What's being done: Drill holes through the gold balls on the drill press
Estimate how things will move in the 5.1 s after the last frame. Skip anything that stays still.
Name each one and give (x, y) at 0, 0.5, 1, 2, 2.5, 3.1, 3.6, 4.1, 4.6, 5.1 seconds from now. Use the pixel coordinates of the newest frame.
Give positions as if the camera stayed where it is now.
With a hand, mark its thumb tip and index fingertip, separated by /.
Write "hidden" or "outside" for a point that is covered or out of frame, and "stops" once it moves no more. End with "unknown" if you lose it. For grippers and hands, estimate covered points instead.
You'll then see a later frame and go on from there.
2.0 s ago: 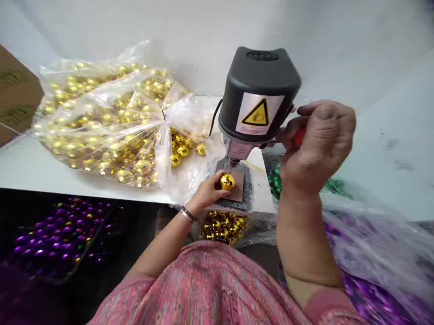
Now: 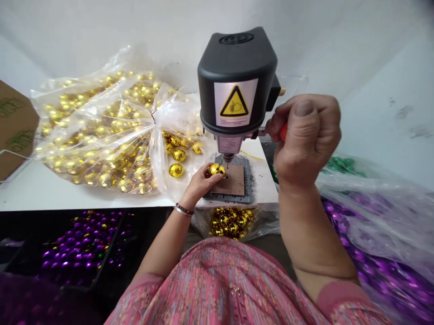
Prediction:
drill press lever with red knob: (283, 132) (285, 80) (285, 81) (271, 162) (266, 155) (263, 148) (281, 133) (284, 123) (282, 132) (281, 136)
gold ball: (217, 172) (220, 171) (227, 173) (229, 173) (229, 173) (230, 173) (230, 175) (229, 185) hidden hidden
gold ball: (176, 170) (176, 170) (176, 170) (176, 170) (176, 170) (176, 170) (176, 170) (176, 170) (178, 168) (188, 169)
left hand: (223, 174)/(218, 167) (225, 176)/(219, 164) (230, 180)/(228, 163) (231, 181)/(228, 165) (231, 182)/(229, 167) (232, 182)/(229, 166) (231, 184)/(228, 165) (228, 197)/(230, 176) (178, 171)/(177, 161) (193, 174)/(187, 162)
right hand: (301, 102)/(277, 114) (317, 35)/(287, 58) (319, 38)/(281, 59) (277, 147)/(268, 135) (275, 158)/(266, 148) (272, 161)/(266, 156) (302, 99)/(282, 104) (305, 87)/(284, 98) (303, 102)/(277, 110) (299, 107)/(277, 116)

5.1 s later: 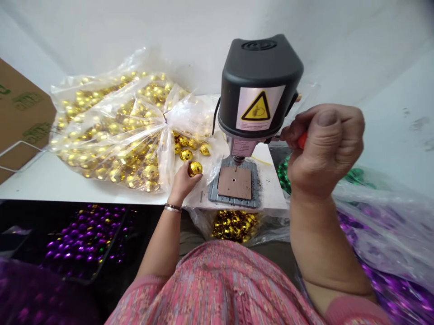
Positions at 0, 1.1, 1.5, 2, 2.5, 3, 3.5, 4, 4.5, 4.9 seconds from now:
drill press lever with red knob: (302, 141) (306, 86) (308, 86) (311, 85) (307, 89) (298, 156) (281, 150) (273, 164) (302, 140) (302, 144)
gold ball: (195, 169) (222, 171) (230, 171) (234, 173) (236, 175) (236, 176) (236, 175) (236, 176) (233, 180) (233, 190)
left hand: (200, 174)/(194, 161) (226, 171)/(224, 169) (235, 175)/(231, 170) (237, 176)/(232, 170) (236, 183)/(232, 168) (238, 184)/(232, 167) (237, 184)/(232, 167) (238, 184)/(234, 169) (236, 189)/(234, 174) (233, 200)/(234, 179)
right hand: (325, 113)/(298, 121) (334, 36)/(313, 66) (347, 34)/(308, 65) (351, 37)/(312, 67) (335, 46)/(303, 69) (307, 132)/(300, 110) (289, 160)/(284, 143) (276, 174)/(272, 166) (326, 104)/(299, 108) (326, 115)/(298, 119)

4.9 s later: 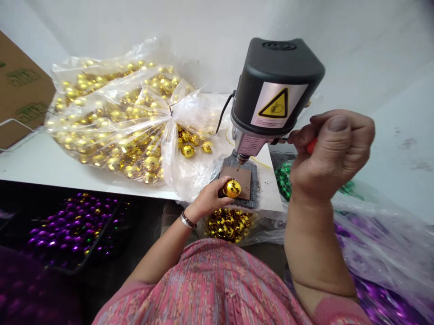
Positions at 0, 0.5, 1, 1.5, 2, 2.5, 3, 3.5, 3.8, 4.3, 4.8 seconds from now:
drill press lever with red knob: (312, 145) (306, 148) (304, 145) (309, 146) (311, 147) (309, 148) (297, 158) (287, 154) (284, 163) (288, 178) (316, 138)
gold ball: (188, 151) (188, 151) (186, 152) (211, 169) (228, 172) (233, 174) (235, 175) (236, 176) (236, 176) (237, 176) (231, 187)
left hand: (231, 199)/(233, 178) (203, 171)/(205, 163) (187, 158)/(189, 147) (216, 169)/(215, 164) (235, 174)/(228, 164) (237, 182)/(231, 165) (238, 182)/(232, 167) (238, 184)/(232, 168) (237, 184)/(232, 167) (237, 183)/(231, 167) (231, 196)/(228, 177)
right hand: (340, 119)/(310, 121) (329, 120)/(304, 124) (323, 123)/(300, 126) (343, 121)/(306, 126) (350, 120)/(302, 124) (342, 125)/(301, 125) (310, 152)/(292, 147) (294, 162)/(285, 154) (285, 167)/(286, 155) (295, 163)/(294, 155) (347, 106)/(320, 110)

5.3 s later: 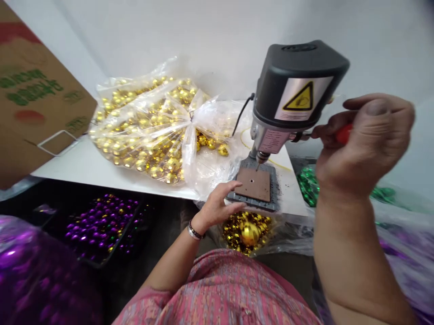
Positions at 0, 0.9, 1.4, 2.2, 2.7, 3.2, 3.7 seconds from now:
drill press lever with red knob: (343, 135) (337, 139) (337, 140) (336, 144) (336, 145) (336, 146) (334, 149)
gold ball: hidden hidden hidden (212, 173) (232, 159) (235, 147) (229, 176)
left hand: (241, 203)/(239, 184) (157, 145)/(158, 152) (124, 127)/(126, 131) (211, 178)/(212, 167) (235, 161)/(229, 151) (244, 147)/(240, 144) (233, 176)/(225, 168)
right hand: (375, 100)/(344, 104) (357, 117)/(330, 121) (365, 116)/(334, 124) (367, 123)/(334, 128) (357, 127)/(329, 130) (354, 139)/(331, 132) (356, 135)/(327, 133)

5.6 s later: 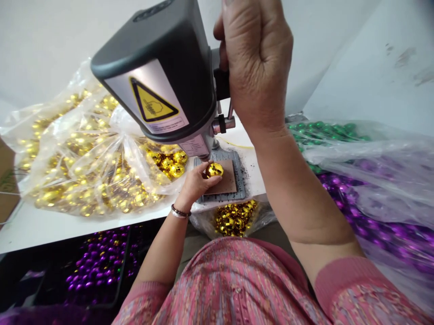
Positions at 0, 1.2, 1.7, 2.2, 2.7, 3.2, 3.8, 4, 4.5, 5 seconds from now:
drill press lever with red knob: (229, 68) (231, 170) (235, 172) (234, 138) (235, 139) (235, 142) (236, 119) (234, 119) (235, 126) (231, 170)
gold ball: (214, 172) (195, 179) (194, 181) (195, 183) (190, 224) hidden hidden hidden hidden hidden
gold ball: (176, 170) (176, 170) (176, 170) (176, 170) (176, 170) (178, 169) (207, 174) (210, 172) (216, 171) (218, 171)
left hand: (221, 177)/(215, 163) (223, 180)/(219, 166) (223, 179)/(219, 166) (222, 183)/(217, 164) (189, 176)/(188, 166) (186, 171)/(175, 161) (212, 180)/(204, 167) (214, 179)/(208, 165) (221, 179)/(215, 161) (222, 181)/(217, 163)
right hand: outside/(219, 32) (238, 146)/(223, 128) (238, 158)/(230, 148) (235, 98)/(214, 92) (239, 93)/(218, 98) (240, 100)/(222, 111) (235, 55)/(215, 84) (231, 54)/(218, 86) (232, 76)/(213, 95) (234, 152)/(229, 134)

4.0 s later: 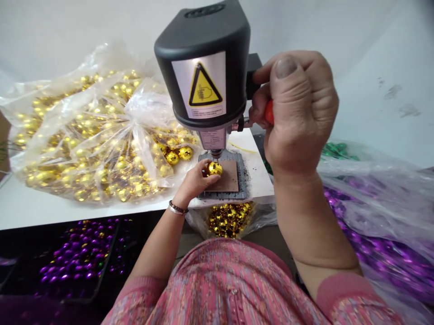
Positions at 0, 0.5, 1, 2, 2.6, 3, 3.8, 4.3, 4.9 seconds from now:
drill press lever with red knob: (269, 112) (269, 119) (251, 161) (259, 152) (266, 133) (265, 133) (266, 66) (262, 61) (269, 85)
gold ball: (214, 170) (220, 170) (221, 170) (221, 169) (222, 195) hidden hidden hidden hidden
gold ball: (186, 153) (186, 153) (186, 153) (186, 153) (186, 153) (188, 152) (208, 171) (214, 169) (220, 171)
left hand: (218, 176)/(213, 163) (224, 178)/(219, 160) (225, 179)/(221, 162) (224, 180)/(222, 163) (205, 180)/(207, 167) (192, 153)/(186, 150) (214, 172)/(208, 167) (220, 175)/(212, 162) (224, 178)/(219, 160)
right hand: (286, 54)/(260, 82) (281, 73)/(253, 89) (257, 145)/(255, 128) (270, 127)/(261, 111) (282, 91)/(257, 96) (278, 96)/(252, 109) outside/(258, 35) outside/(258, 42) (281, 35)/(256, 40)

